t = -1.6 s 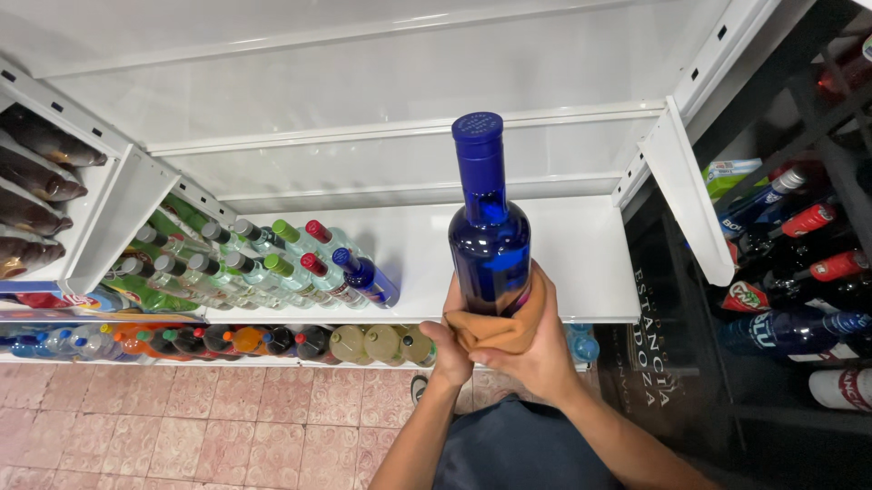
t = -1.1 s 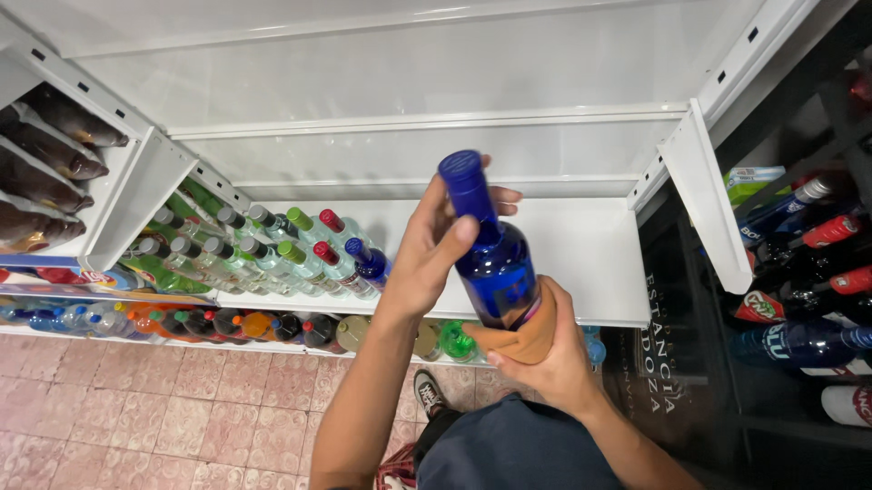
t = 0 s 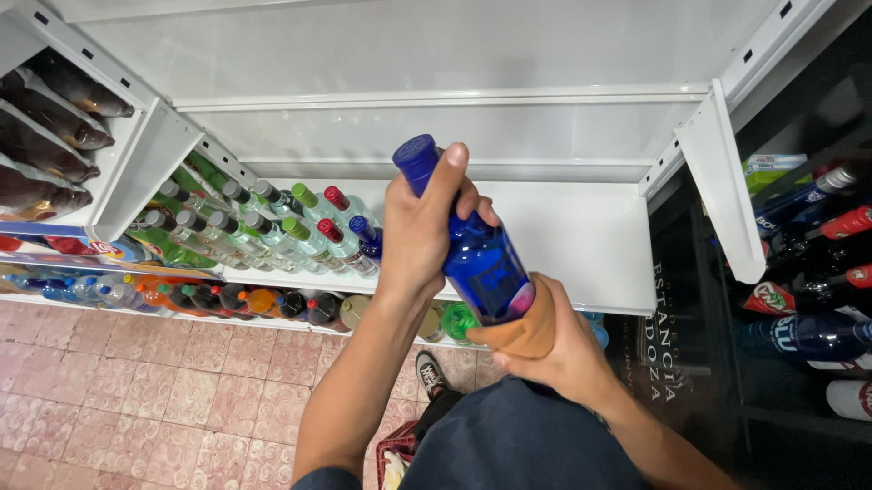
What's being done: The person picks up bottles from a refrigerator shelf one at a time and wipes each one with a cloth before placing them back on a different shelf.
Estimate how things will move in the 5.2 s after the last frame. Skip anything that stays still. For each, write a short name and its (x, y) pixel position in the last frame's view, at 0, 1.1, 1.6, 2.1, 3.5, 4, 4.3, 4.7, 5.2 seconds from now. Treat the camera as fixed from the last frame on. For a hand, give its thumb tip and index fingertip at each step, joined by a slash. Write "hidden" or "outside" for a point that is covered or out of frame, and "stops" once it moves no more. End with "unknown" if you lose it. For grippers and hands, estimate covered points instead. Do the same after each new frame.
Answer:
blue SKYY vodka bottle: (480, 261) (509, 317) (539, 296) (562, 271) (507, 279) (530, 289) (515, 292) (480, 252) (408, 213)
orange cloth: (525, 329) (542, 362) (555, 319) (577, 246) hidden hidden hidden (551, 258) (551, 258)
left hand: (465, 152)/(456, 213) (507, 210)/(505, 255) (457, 295)/(524, 283) (546, 375)/(527, 328) (518, 381)/(511, 322) (536, 367)/(520, 307) (521, 349)/(507, 287) (486, 305)/(462, 259) (397, 293)/(404, 287)
right hand: (497, 367)/(529, 284) (544, 333)/(468, 370) (564, 335)/(518, 280) (581, 260)/(548, 221) (539, 242)/(544, 238) (532, 287)/(538, 248) (497, 288)/(510, 269) (460, 245)/(470, 234) (397, 202)/(418, 207)

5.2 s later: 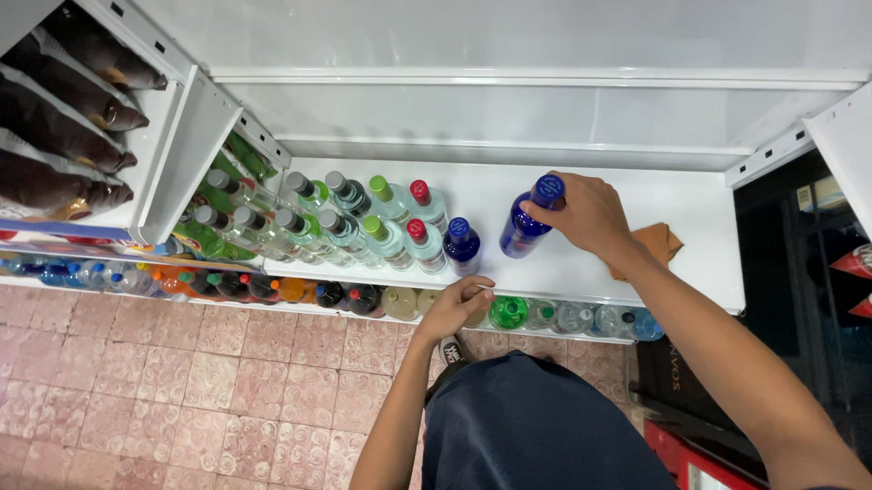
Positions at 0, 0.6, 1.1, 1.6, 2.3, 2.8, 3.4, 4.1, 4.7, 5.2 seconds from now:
blue SKYY vodka bottle: (527, 219) (472, 197) (461, 199) (460, 202) (459, 204) (460, 202) (467, 210) stops
left hand: (493, 302)/(496, 293) (451, 303)/(459, 295) (442, 297)/(452, 290) (442, 296)/(451, 290) (443, 295)/(450, 290) (440, 296)/(449, 290) (454, 299)/(464, 296) (531, 329)/(537, 337) (635, 359)/(637, 369) (710, 381)/(713, 386)
right hand: (527, 210)/(550, 215) (461, 193)/(475, 192) (441, 199)/(459, 196) (441, 199)/(457, 197) (439, 204)/(457, 202) (442, 202)/(456, 198) (502, 236)/(509, 224) (542, 351)/(535, 354) (644, 393)/(632, 399) outside

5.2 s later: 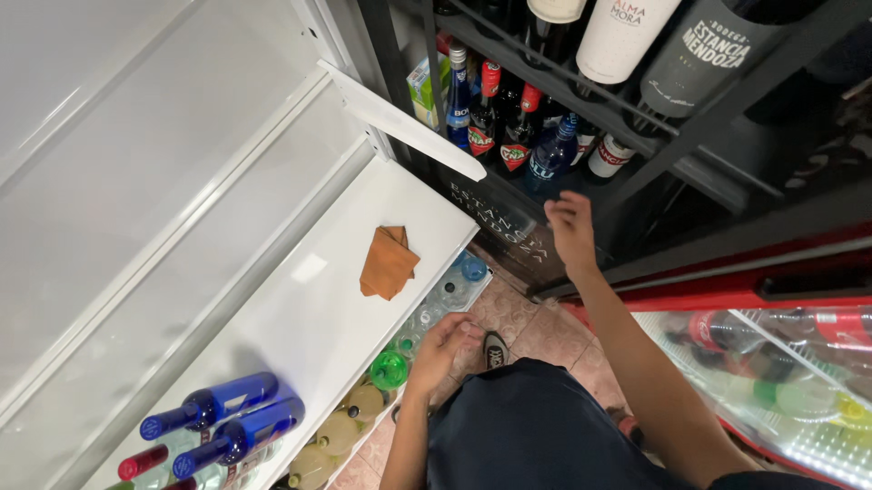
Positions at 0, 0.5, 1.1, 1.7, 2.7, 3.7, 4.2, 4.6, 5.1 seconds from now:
orange cloth: (388, 263) (388, 263) (388, 263) (388, 263) (388, 263) (384, 267) (386, 273) (300, 313) (343, 285)
blue and teal BLU bottle: (552, 154) (550, 146) (548, 150) (553, 161) (484, 289) (307, 391) (279, 412) (276, 390) (321, 382)
left hand: (469, 331)/(479, 326) (459, 336)/(468, 332) (456, 342)/(467, 338) (451, 349)/(463, 343) (463, 343)/(451, 292) (347, 435)/(317, 402) (308, 462)/(284, 421) (301, 445)/(280, 399) (337, 462)/(309, 397)
right hand: (548, 207)/(564, 201) (523, 162)/(582, 131) (531, 173)/(578, 129) (531, 174)/(580, 143) (484, 301)/(485, 248) (385, 274)/(410, 252) (379, 267)/(395, 257) (311, 337)/(273, 314) (327, 369)/(349, 373)

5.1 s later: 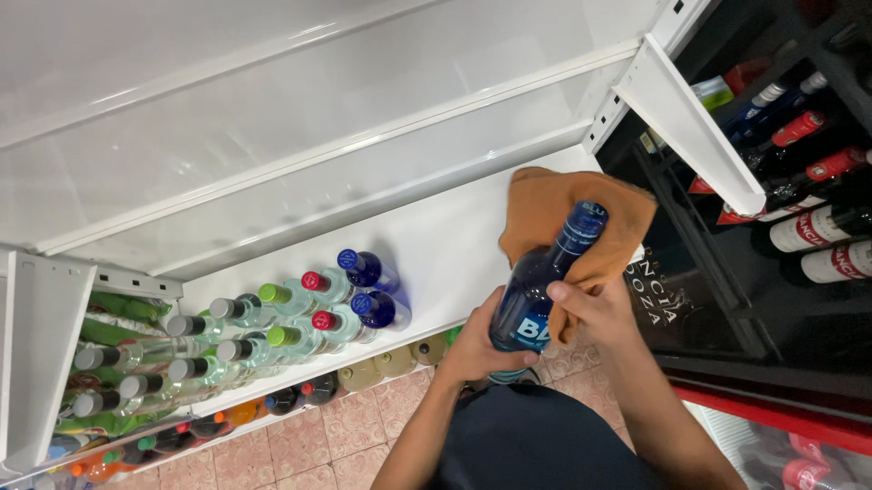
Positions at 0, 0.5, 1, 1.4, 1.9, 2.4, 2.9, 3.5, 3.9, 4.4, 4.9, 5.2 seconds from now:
orange cloth: (579, 231) (637, 263) (668, 345) (627, 339) (660, 311) (614, 299) (689, 347) (665, 369) (631, 373) (609, 375) (597, 332) (590, 344)
blue and teal BLU bottle: (534, 299) (609, 305) (621, 311) (572, 243) (556, 265) (579, 280) (611, 298) (616, 350) (627, 353) (619, 350) (649, 370) (639, 362)
left hand: (541, 370)/(534, 305) (629, 372)/(598, 304) (582, 379)/(595, 290) (567, 348)/(572, 310) (540, 315)/(540, 281) (555, 338)/(576, 294) (599, 367)/(573, 301) (660, 366)/(603, 274) (633, 338)/(585, 288) (617, 338)/(567, 272) (631, 366)/(603, 274) (640, 357)/(592, 277)
right hand: (554, 291)/(572, 305) (605, 275)/(636, 225) (596, 396)/(627, 346) (615, 465)/(627, 352) (647, 389)/(669, 303) (619, 362)/(604, 309) (622, 417)/(637, 361) (643, 425)/(619, 379) (610, 473)/(611, 395) (613, 410)/(597, 351) (586, 378)/(589, 367) (584, 376)/(596, 377)

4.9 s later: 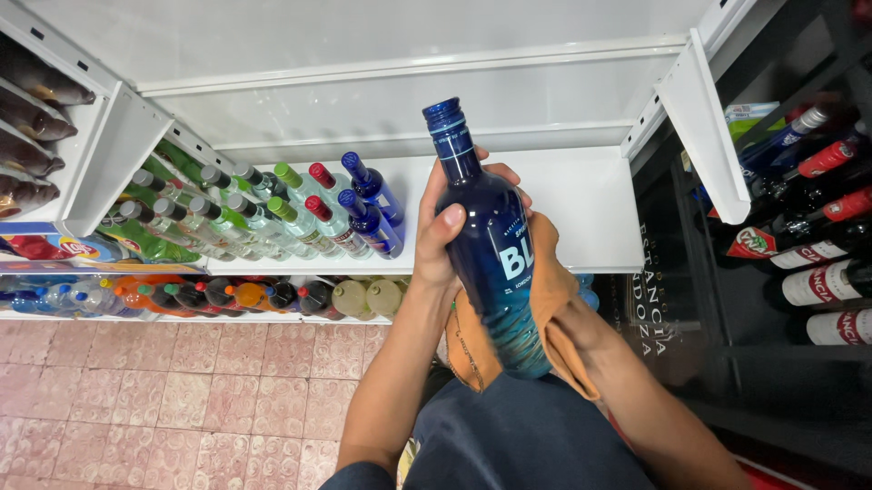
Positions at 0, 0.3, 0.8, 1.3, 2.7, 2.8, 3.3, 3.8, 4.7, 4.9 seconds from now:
orange cloth: (548, 302) (544, 320) (541, 331) (547, 338) (576, 340) (572, 335) (548, 263) (545, 248) (561, 258) (561, 258)
blue and teal BLU bottle: (490, 245) (486, 237) (479, 238) (485, 249) (482, 251) (472, 249) (417, 285) (398, 306) (444, 297) (462, 305)
left hand: (463, 221)/(485, 161) (474, 217)/(477, 162) (462, 214)/(460, 160) (454, 224)/(472, 168) (432, 221)/(462, 160) (420, 226)/(451, 162) (365, 281)/(388, 211) (345, 309)/(367, 237) (417, 293)/(451, 233) (452, 309)/(492, 247)
right hand: (523, 341)/(528, 331) (529, 348)/(538, 351) (502, 298)/(522, 278) (541, 231)/(557, 217) (531, 314)/(557, 303) (539, 311)/(568, 301) (527, 262)/(556, 258) (535, 228)/(560, 206) (464, 249)/(447, 199) (433, 275)/(438, 255)

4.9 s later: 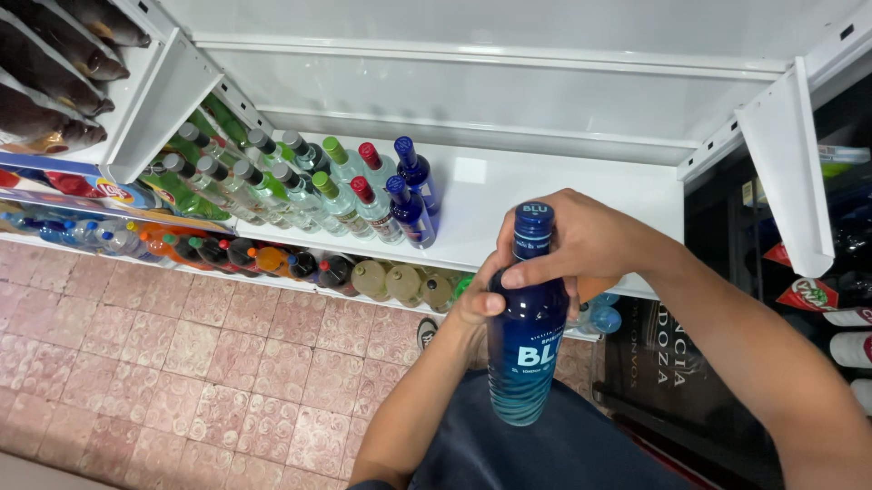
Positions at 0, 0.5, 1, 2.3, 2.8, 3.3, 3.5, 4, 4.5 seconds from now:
blue and teal BLU bottle: (526, 320) (531, 282) (487, 234) (438, 215) (439, 214) (444, 217) stops
left hand: (513, 322)/(563, 262) (515, 341)/(532, 261) (495, 287)/(488, 233) (401, 276)/(410, 272) (405, 274)/(413, 272) (411, 275)/(418, 273) (410, 274)/(418, 275) (411, 272)/(418, 272) (414, 265)/(423, 268)
right hand: (503, 286)/(507, 264) (516, 244)/(527, 255) (473, 197)/(494, 208) (423, 208)/(437, 205) (422, 207)/(436, 203) (431, 212)/(444, 200) stops

